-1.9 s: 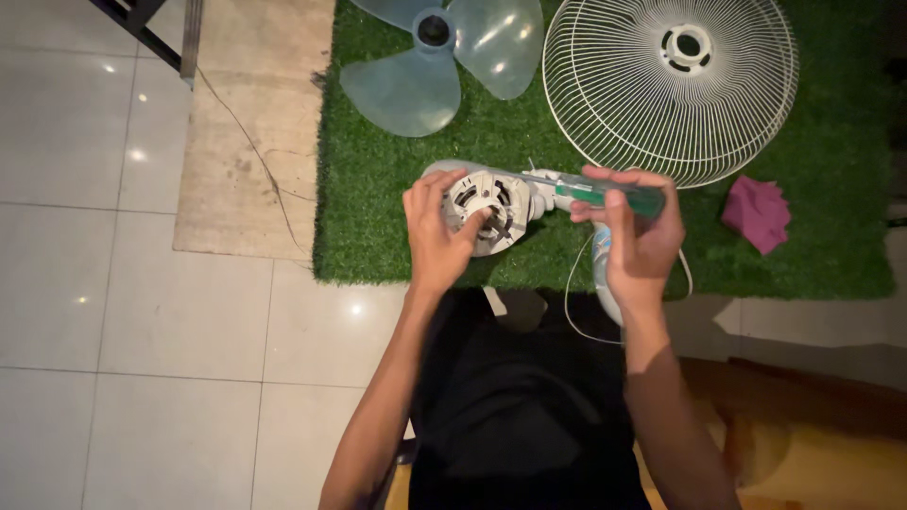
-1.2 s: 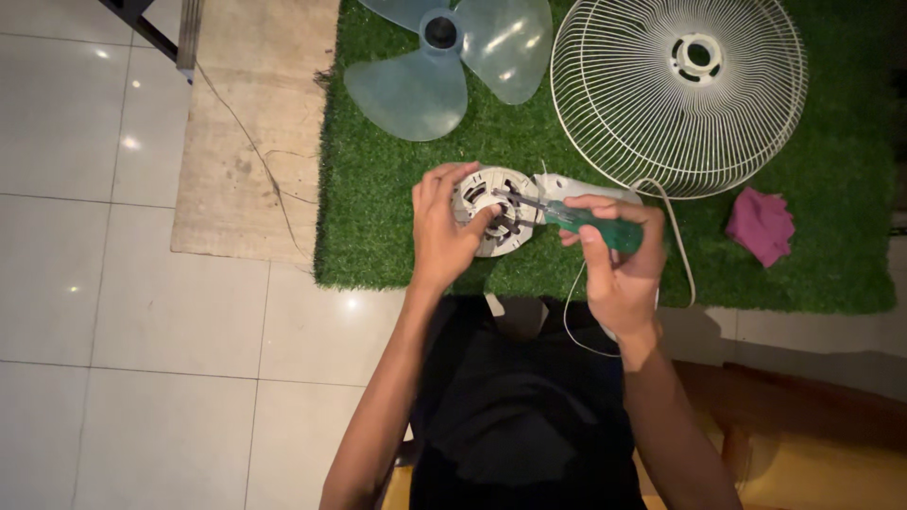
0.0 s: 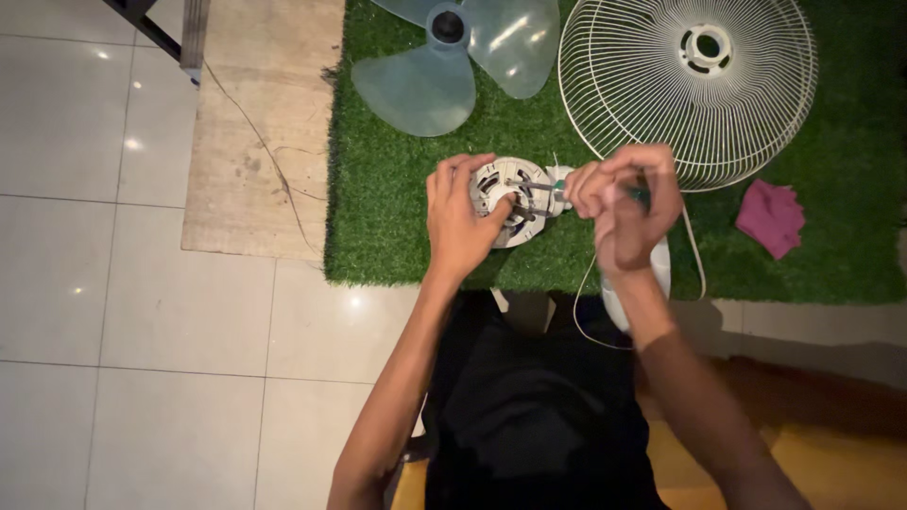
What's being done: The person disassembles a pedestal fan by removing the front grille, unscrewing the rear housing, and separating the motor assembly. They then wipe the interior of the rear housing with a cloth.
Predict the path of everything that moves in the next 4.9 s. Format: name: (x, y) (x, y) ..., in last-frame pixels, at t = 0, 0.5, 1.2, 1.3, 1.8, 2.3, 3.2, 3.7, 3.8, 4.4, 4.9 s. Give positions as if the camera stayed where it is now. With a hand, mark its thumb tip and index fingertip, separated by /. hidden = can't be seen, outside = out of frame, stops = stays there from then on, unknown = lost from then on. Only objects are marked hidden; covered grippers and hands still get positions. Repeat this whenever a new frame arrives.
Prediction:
green-handled screwdriver: (584, 191) (580, 176) (578, 185) (578, 185) (577, 178) (573, 184) (570, 177) (571, 178) (570, 182) (569, 186) (560, 187)
right hand: (611, 180)/(611, 167) (604, 187)/(620, 183) (583, 212)/(586, 174) (584, 213)/(588, 173) (588, 204)/(600, 170) (602, 203)/(588, 178) (575, 197)/(594, 167) (580, 200)/(595, 165) (600, 201)/(578, 165) (597, 210)/(583, 173) (594, 209)/(562, 170)

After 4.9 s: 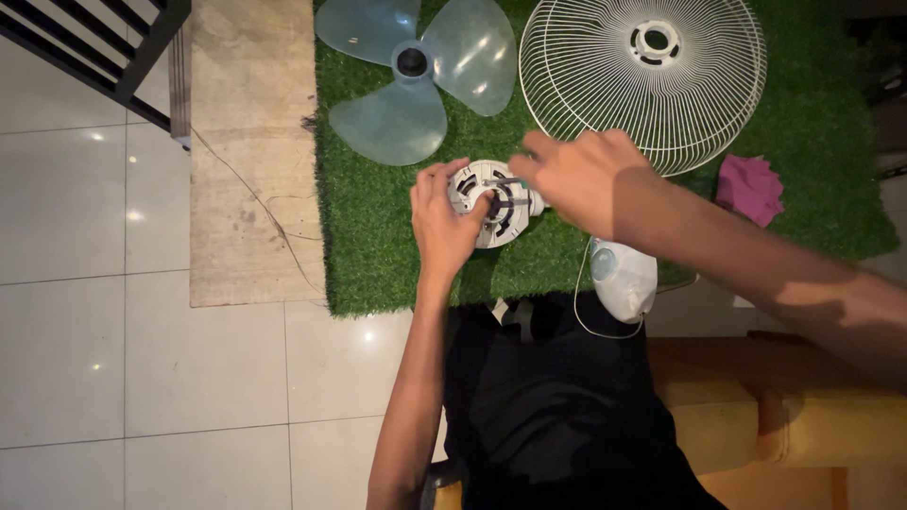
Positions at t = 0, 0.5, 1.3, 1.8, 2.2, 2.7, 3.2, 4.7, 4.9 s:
green-handled screwdriver: (529, 178) (536, 178) (526, 175) (519, 172) (520, 171) (521, 169) (523, 167) (551, 163) (562, 162)
left hand: (489, 198)/(462, 161) (488, 196)/(463, 161) (490, 197)/(464, 160) (491, 197)/(466, 161) (492, 195)/(468, 158) (493, 192)/(467, 157) (447, 175)/(459, 164) (455, 183)/(463, 170) (454, 182)/(461, 169)
right hand: (563, 193)/(527, 163) (549, 199)/(547, 160) (554, 184)/(529, 172) (547, 174)/(522, 158) (549, 180)/(517, 159) (559, 172)/(530, 153) (555, 167)/(540, 153) (596, 161)/(558, 140) (589, 171)/(571, 144)

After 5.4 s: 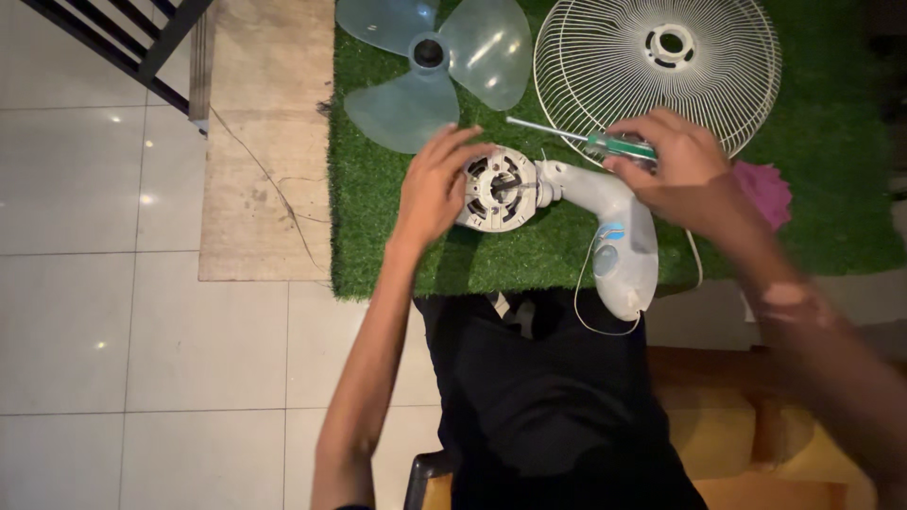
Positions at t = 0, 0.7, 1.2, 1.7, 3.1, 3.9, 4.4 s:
green-handled screwdriver: (592, 142) (603, 181) (616, 203) (588, 206) (556, 187) (547, 185) (548, 187)
left hand: (459, 174)/(486, 147) (484, 178)/(491, 167) (484, 224)/(493, 161) (489, 226)/(491, 158) (492, 218)/(493, 154) stops
right hand: (606, 168)/(608, 136) (613, 200)/(626, 176) (648, 208)/(660, 192) (609, 208)/(618, 194) (558, 196)/(589, 178) (561, 199)/(584, 176) (561, 200)/(557, 169)

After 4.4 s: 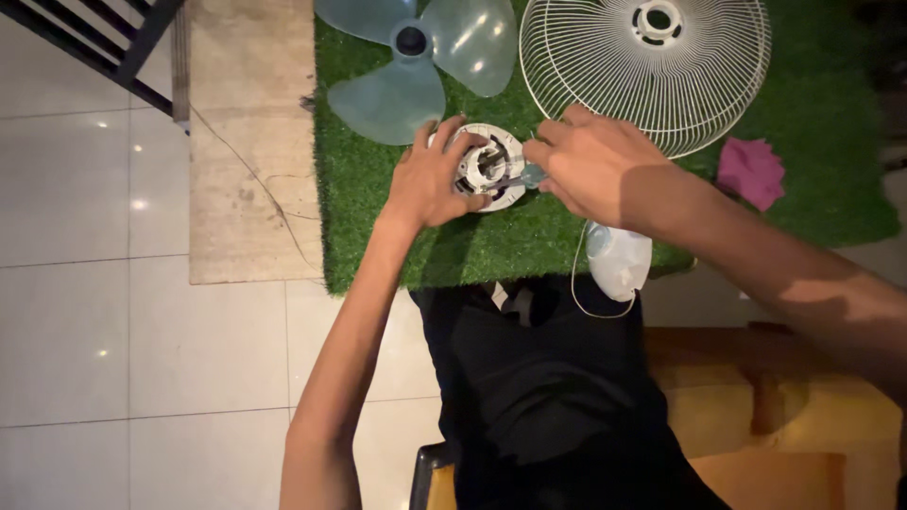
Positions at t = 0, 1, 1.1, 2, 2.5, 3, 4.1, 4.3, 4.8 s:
green-handled screwdriver: (531, 176) (526, 178) (528, 174) (533, 168) (529, 173) (535, 169) (541, 172) (547, 173) (582, 163)
right hand: (544, 188)/(539, 157) (557, 181)/(531, 153) (542, 193)/(552, 154) (544, 183)/(560, 150) (538, 197)/(545, 145) (544, 181)/(578, 161) (556, 181)/(563, 162) (565, 185)/(555, 155) (602, 184)/(596, 155)

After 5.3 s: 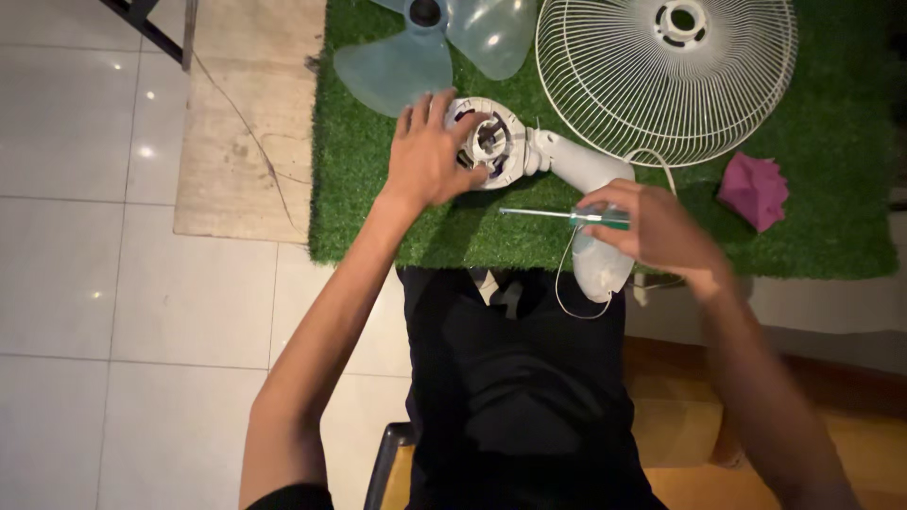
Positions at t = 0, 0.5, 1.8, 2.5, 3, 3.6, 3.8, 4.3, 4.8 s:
green-handled screwdriver: (575, 217) (522, 214) (500, 208) stops
left hand: (480, 174)/(481, 113) (476, 172)/(482, 112) (457, 151)/(477, 110) (460, 148)/(478, 110) (459, 147)/(477, 109) (458, 144)/(478, 109) (460, 143)/(478, 109) (456, 144)/(473, 109) (453, 123)/(462, 95)
right hand: (587, 236)/(580, 209) (517, 231)/(518, 210) (482, 167)/(487, 159) (483, 173)/(487, 164) (481, 168)/(483, 157) (485, 169)/(486, 161) (485, 166)/(486, 158) (532, 140)/(528, 136) (516, 122)/(508, 119)

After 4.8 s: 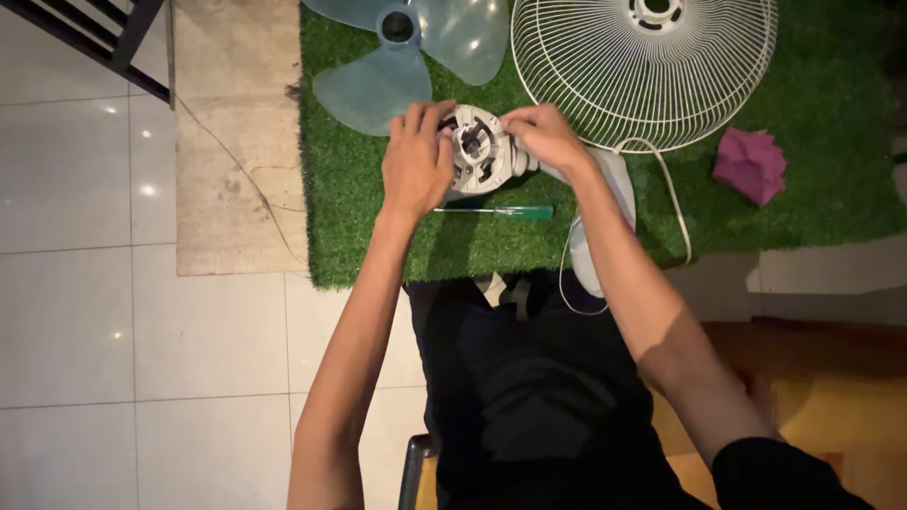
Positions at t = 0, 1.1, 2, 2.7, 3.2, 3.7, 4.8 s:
white fan body with motor housing: (523, 156) (522, 175) (517, 182) (514, 205) (515, 209) stops
left hand: (444, 136)/(451, 108) (483, 153)/(478, 134) (473, 155)/(478, 137) (470, 147)/(474, 166) stops
right hand: (507, 126)/(499, 123) (498, 154)/(498, 145) (506, 158)/(502, 173) (492, 195)/(491, 182) (499, 198)/(499, 187) (502, 202)/(503, 187) (500, 204)/(503, 194)

